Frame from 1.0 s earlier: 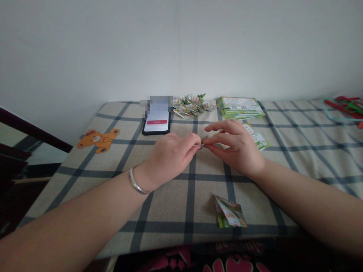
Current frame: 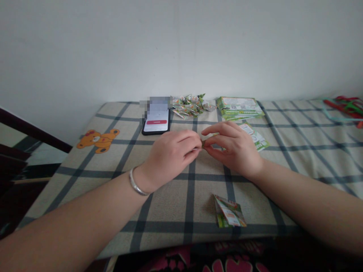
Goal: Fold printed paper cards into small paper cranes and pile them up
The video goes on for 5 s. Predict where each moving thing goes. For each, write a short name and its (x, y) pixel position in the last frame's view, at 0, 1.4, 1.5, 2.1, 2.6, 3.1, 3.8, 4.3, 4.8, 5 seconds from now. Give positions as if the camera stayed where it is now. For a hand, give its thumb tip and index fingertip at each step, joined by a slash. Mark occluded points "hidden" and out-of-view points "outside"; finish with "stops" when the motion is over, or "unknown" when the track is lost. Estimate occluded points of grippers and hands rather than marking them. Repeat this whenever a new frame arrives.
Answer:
folded green and white printed paper card: (203, 143) (203, 145) (201, 147) (197, 141) (203, 131) (199, 144) stops
left hand: (199, 148)/(199, 149) (195, 147)/(195, 147) (195, 148)/(195, 146) (194, 146)/(190, 147) (191, 138)/(187, 143) (196, 146)/(195, 147) (194, 145)/(195, 148) (196, 146)/(196, 149) stops
right hand: (207, 145)/(206, 149) (206, 147)/(206, 145) (206, 148)/(205, 146) (210, 144)/(209, 144) (217, 132)/(218, 133) (209, 146)/(209, 147) (207, 141)/(205, 149) (205, 147)/(205, 149) stops

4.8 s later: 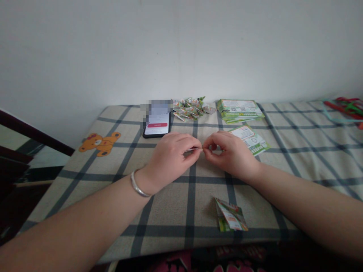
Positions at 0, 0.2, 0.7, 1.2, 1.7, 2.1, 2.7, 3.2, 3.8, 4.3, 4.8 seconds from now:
folded green and white printed paper card: (198, 149) (198, 149) (199, 148) (200, 147) (197, 142) (200, 142) (199, 151) (198, 145) (197, 146) (198, 147) (199, 148)
left hand: (199, 150)/(200, 152) (199, 149)/(199, 153) (198, 149)/(198, 152) (196, 147)/(198, 150) (193, 145)/(197, 138) (194, 145)/(196, 145) (192, 147)/(199, 144) (190, 144)/(192, 144) (195, 148)/(194, 148) (195, 148)/(196, 150) (196, 147)/(197, 149)
right hand: (207, 150)/(207, 153) (206, 151)/(206, 153) (209, 152)/(206, 151) (209, 150)/(206, 150) (211, 141)/(209, 139) (210, 146)/(205, 145) (205, 149)/(199, 146) (209, 142)/(205, 147) (205, 148)/(206, 150) (205, 146)/(205, 152) (204, 149)/(204, 150)

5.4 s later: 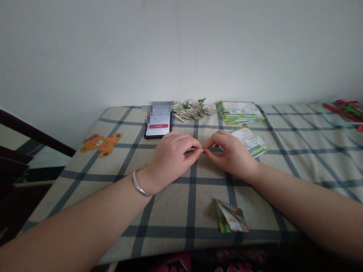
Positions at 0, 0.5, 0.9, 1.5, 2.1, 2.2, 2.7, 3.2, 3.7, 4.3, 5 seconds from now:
folded green and white printed paper card: (199, 150) (198, 151) (200, 149) (202, 144) (198, 146) (199, 146) (199, 158) (197, 158) (201, 151) stops
left hand: (200, 149)/(198, 151) (198, 150)/(197, 153) (196, 149)/(196, 152) (196, 145)/(200, 145) (192, 139)/(198, 135) (192, 140)/(198, 135) (193, 145)/(199, 145) (188, 149)/(196, 143) (198, 147)/(202, 142) (199, 148)/(203, 142) (200, 153)/(203, 136)
right hand: (206, 149)/(207, 152) (206, 153)/(206, 154) (208, 152)/(207, 151) (210, 147)/(210, 147) (210, 140)/(212, 136) (207, 144)/(209, 138) (205, 145)/(205, 140) (196, 169)/(199, 155) (198, 156)/(203, 149) (203, 153)/(203, 145) (205, 150)/(202, 141)

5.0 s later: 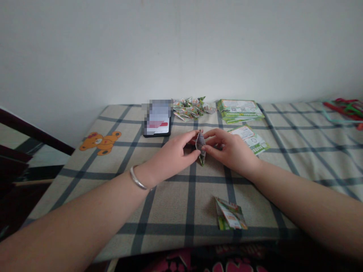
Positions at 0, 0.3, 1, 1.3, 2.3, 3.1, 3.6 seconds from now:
left hand: (199, 151)/(203, 134) (195, 148)/(200, 137) (193, 148)/(203, 140) (193, 149)/(203, 146) (194, 155)/(200, 153) (194, 150)/(195, 148) (189, 150)/(194, 150)
right hand: (204, 148)/(202, 139) (206, 146)/(204, 140) (209, 145)/(209, 145) (211, 150)/(206, 149) (210, 154)/(208, 156) (209, 149)/(205, 147) (209, 154)/(206, 155)

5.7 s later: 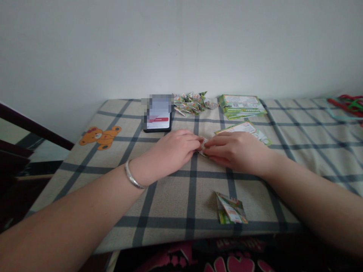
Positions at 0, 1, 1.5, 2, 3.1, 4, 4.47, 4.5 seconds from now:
left hand: (196, 150)/(204, 150) (193, 149)/(199, 145) (192, 143)/(197, 142) (194, 144)/(195, 142) (190, 143)/(190, 143) (188, 140)/(184, 148) (188, 145)/(192, 147) (188, 145)/(191, 148)
right hand: (211, 156)/(207, 156) (210, 159)/(208, 156) (210, 151)/(204, 148) (211, 144)/(206, 142) (209, 145)/(208, 145) (208, 149)/(205, 153) (207, 153)/(200, 155) (207, 153)/(200, 155)

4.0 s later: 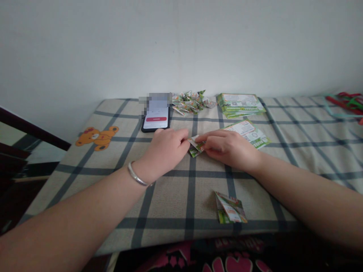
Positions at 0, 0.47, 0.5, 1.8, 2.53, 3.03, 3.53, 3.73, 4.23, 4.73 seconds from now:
left hand: (186, 140)/(182, 148) (186, 145)/(190, 147) (186, 145)/(190, 147) (187, 148)/(191, 146) (187, 148)/(191, 148) unknown
right hand: (206, 148)/(203, 153) (205, 153)/(199, 155) (205, 153)/(199, 155) (208, 153)/(201, 157) (201, 151)/(199, 143) (201, 150)/(199, 143) (204, 147)/(204, 147) (207, 147)/(208, 151) (211, 149)/(213, 154) (209, 151)/(212, 153)

